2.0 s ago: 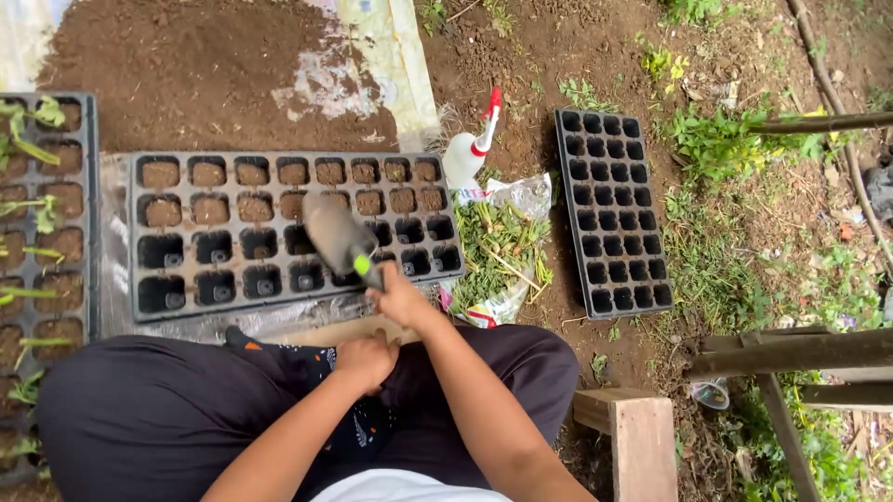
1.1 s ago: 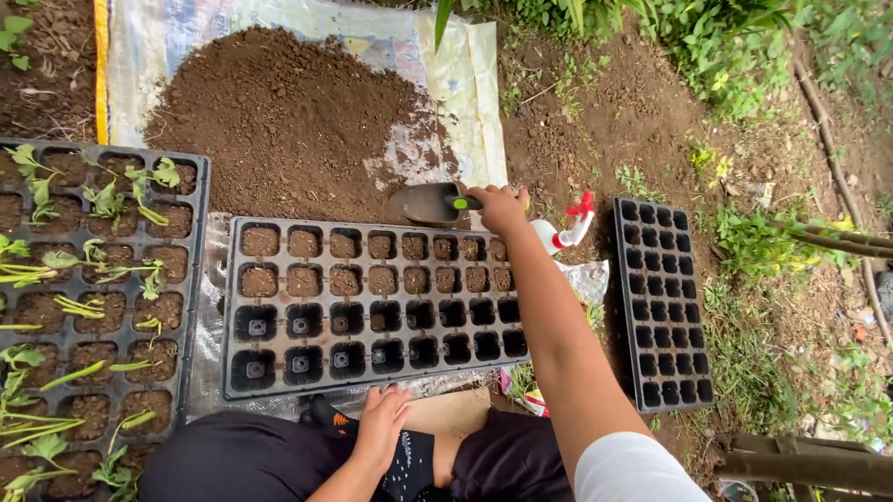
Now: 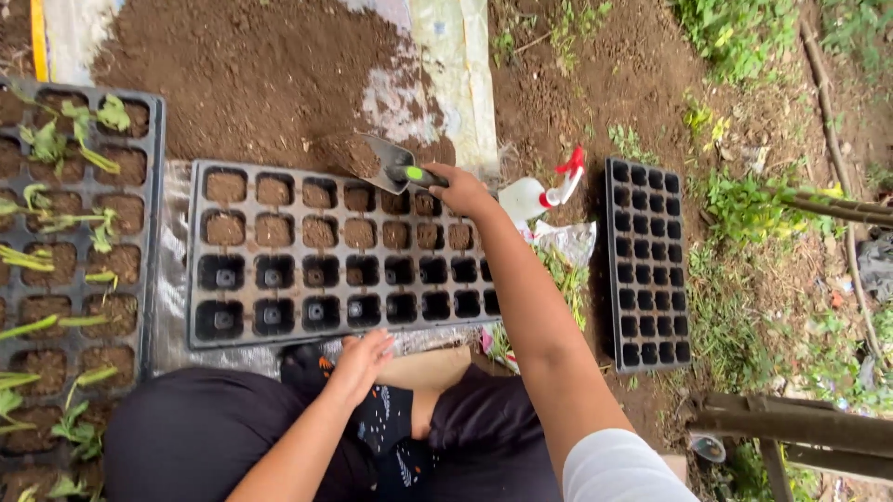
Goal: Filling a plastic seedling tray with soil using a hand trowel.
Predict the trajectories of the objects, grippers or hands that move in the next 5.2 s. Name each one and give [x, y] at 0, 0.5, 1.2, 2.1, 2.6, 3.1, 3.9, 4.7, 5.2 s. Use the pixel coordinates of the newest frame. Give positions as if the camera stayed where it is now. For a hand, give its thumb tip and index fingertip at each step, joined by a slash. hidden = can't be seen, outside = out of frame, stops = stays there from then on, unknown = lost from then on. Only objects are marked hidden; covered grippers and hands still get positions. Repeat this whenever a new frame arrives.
hand trowel with green and black handle: [395, 167] [327, 241] [247, 233] [411, 157] [344, 142] [367, 160] [337, 245] [421, 156] [346, 124]
left hand: [384, 330]/[368, 333] [319, 335]/[318, 330] [327, 345]/[323, 348] unknown
right hand: [433, 188]/[423, 170] [375, 248]/[358, 230] [282, 213]/[294, 207] [443, 172]/[431, 154] [377, 160]/[365, 138] [403, 183]/[391, 160] [386, 236]/[363, 227] [455, 175]/[451, 156] [377, 145]/[369, 124]

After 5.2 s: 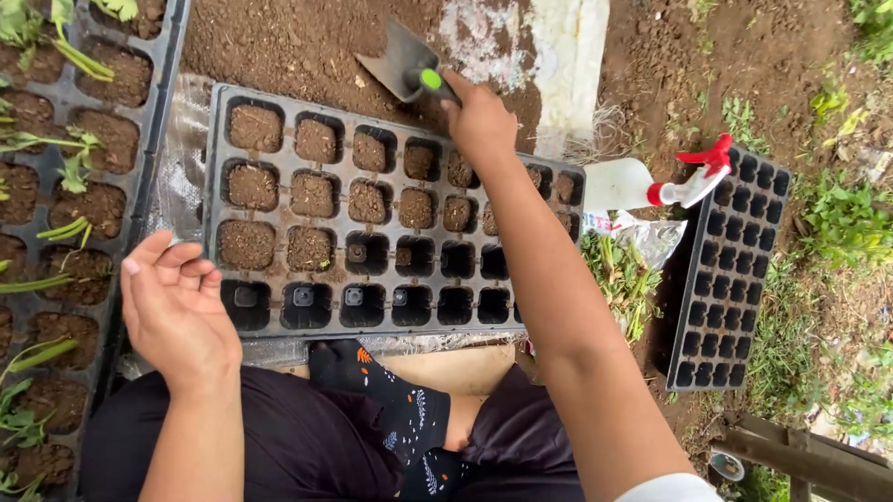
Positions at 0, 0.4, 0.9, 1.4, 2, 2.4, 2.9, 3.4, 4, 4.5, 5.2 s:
hand trowel with green and black handle: [417, 71] [430, 83] [472, 213] [446, 265] [458, 253] [377, 302] [327, 308] [475, 108] [404, 85] [468, 200] [475, 294]
left hand: [132, 266]/[163, 237] [105, 277]/[137, 242] [66, 315]/[99, 262] [76, 315]/[109, 264] [80, 287]/[109, 244] [73, 283]/[103, 238] [56, 287]/[88, 244] [61, 279]/[91, 242] [85, 257]/[112, 229] [61, 273]/[97, 237] [56, 298]/[88, 249]
right hand: [453, 109]/[448, 78] [463, 123]/[462, 93] [517, 251]/[510, 219] [506, 275]/[488, 250] [518, 275]/[504, 246] [435, 331]/[422, 304] [391, 329]/[375, 302] [494, 156]/[502, 126] [429, 133]/[429, 102] [498, 254]/[495, 219] [532, 312]/[513, 288]

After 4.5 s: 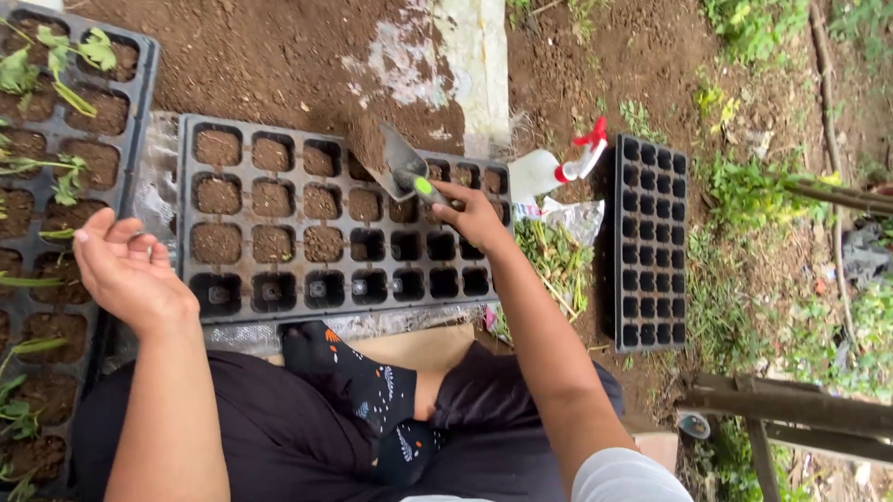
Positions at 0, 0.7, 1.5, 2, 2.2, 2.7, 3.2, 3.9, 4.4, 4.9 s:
hand trowel with green and black handle: [406, 170] [424, 241] [429, 131] [366, 88] [335, 87] [380, 128] [454, 247] [461, 231] [444, 259] [388, 129]
left hand: [80, 237]/[105, 212] [79, 254]/[98, 222] [89, 243]/[112, 220] [105, 232]/[127, 213] [110, 231]/[131, 211] [97, 238]/[117, 216] [84, 255]/[100, 227] [88, 253]/[107, 224] [91, 249]/[108, 221] [102, 245]/[123, 222]
right hand: [439, 210]/[432, 184] [472, 246]/[454, 232] [458, 166]/[458, 142] [396, 124]/[393, 99] [367, 122]/[359, 97] [411, 167]/[405, 144] [496, 276]/[487, 251] [507, 230]/[491, 220] [482, 296]/[473, 267] [433, 156]/[421, 127]

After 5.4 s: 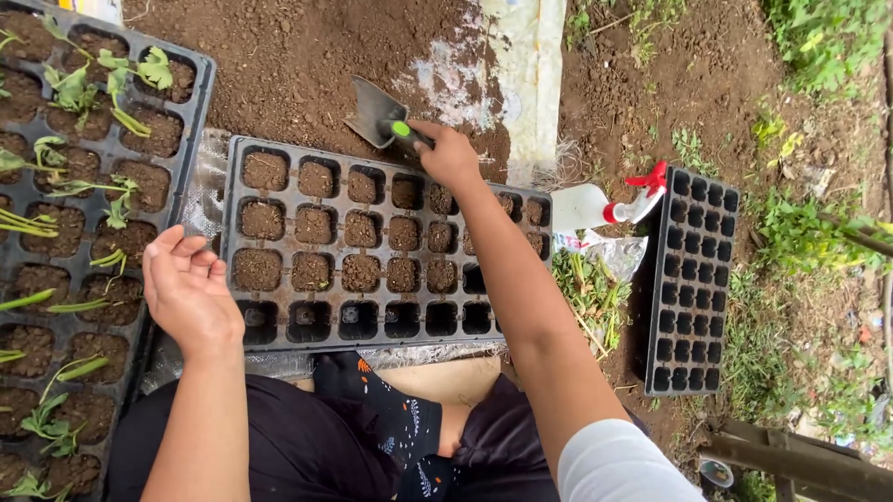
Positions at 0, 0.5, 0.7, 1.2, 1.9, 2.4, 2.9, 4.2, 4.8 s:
hand trowel with green and black handle: [386, 121] [439, 162] [489, 220] [543, 287] [538, 271] [478, 147] [399, 123] [563, 307] [581, 286]
left hand: [152, 251]/[173, 230] [157, 256]/[177, 231] [151, 264]/[169, 238] [138, 270]/[150, 252] [199, 248]/[202, 228] [235, 245]/[220, 229] [246, 228]/[218, 211] [216, 236]/[208, 213] [217, 241]/[209, 218]
right hand: [424, 148]/[411, 125] [477, 203]/[468, 176] [526, 260]/[518, 232] [587, 317]/[575, 292] [591, 294]/[572, 269] [494, 196]/[500, 159] [426, 156]/[424, 129] [594, 341]/[587, 314] [622, 301]/[617, 288]

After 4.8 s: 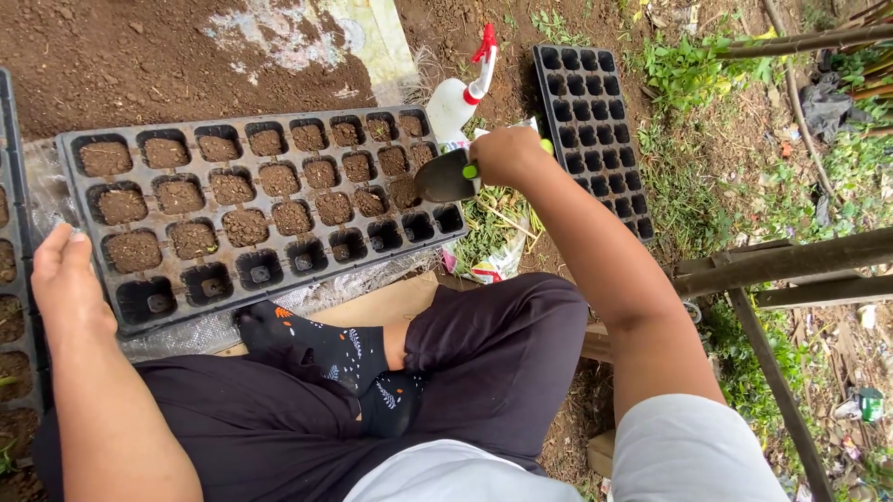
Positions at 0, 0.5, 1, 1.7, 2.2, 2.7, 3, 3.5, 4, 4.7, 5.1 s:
hand trowel with green and black handle: [456, 174] [407, 204] [310, 202] [343, 192] [277, 98] [235, 69] [209, 97] [225, 114] [350, 162] [474, 199] [462, 184]
right hand: [493, 172]/[488, 164] [429, 244]/[432, 214] [354, 239]/[350, 207] [359, 238]/[363, 210] [312, 143]/[310, 114] [261, 101]/[267, 79] [235, 120]/[244, 106] [254, 140]/[257, 130] [387, 195]/[378, 177] [507, 215]/[499, 201] [487, 185]/[498, 185]

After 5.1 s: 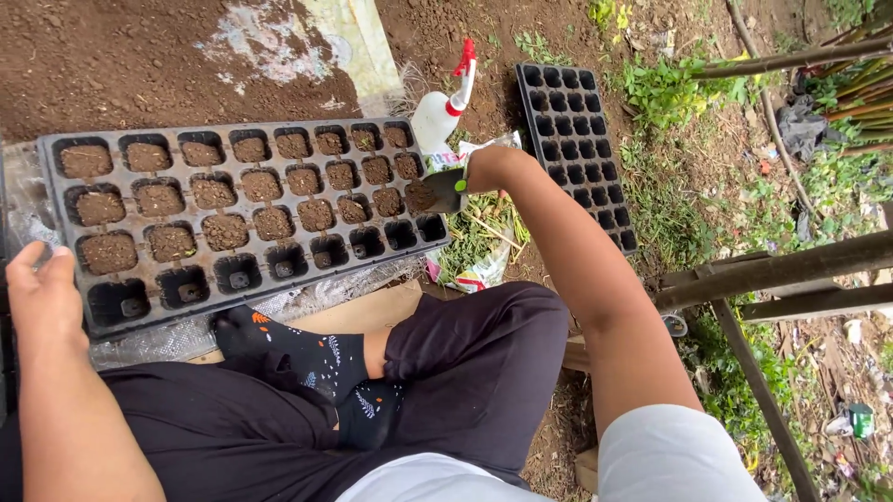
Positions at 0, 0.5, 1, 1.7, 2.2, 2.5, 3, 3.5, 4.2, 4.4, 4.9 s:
hand trowel with green and black handle: [448, 188] [452, 197] [378, 208] [267, 91] [230, 91] [202, 103] [208, 113] [233, 176] [199, 257] [196, 259] [170, 262]
left hand: [59, 255]/[38, 243] [55, 257]/[33, 245] [55, 261]/[29, 246] [75, 243]/[55, 241] [77, 239]/[57, 238] [82, 239]/[61, 238] [83, 242]/[56, 239] [69, 273]/[45, 275] [31, 310]/[21, 303] [37, 311]/[25, 295] [48, 304]/[26, 285]
right hand: [472, 189]/[484, 189] [478, 232]/[474, 209] [396, 257]/[402, 224] [298, 128]/[305, 108] [269, 127]/[265, 101] [235, 134]/[238, 118] [249, 152]/[252, 140] [280, 213]/[283, 186] [266, 268]/[252, 242] [273, 264]/[251, 239] [245, 242]/[207, 230]

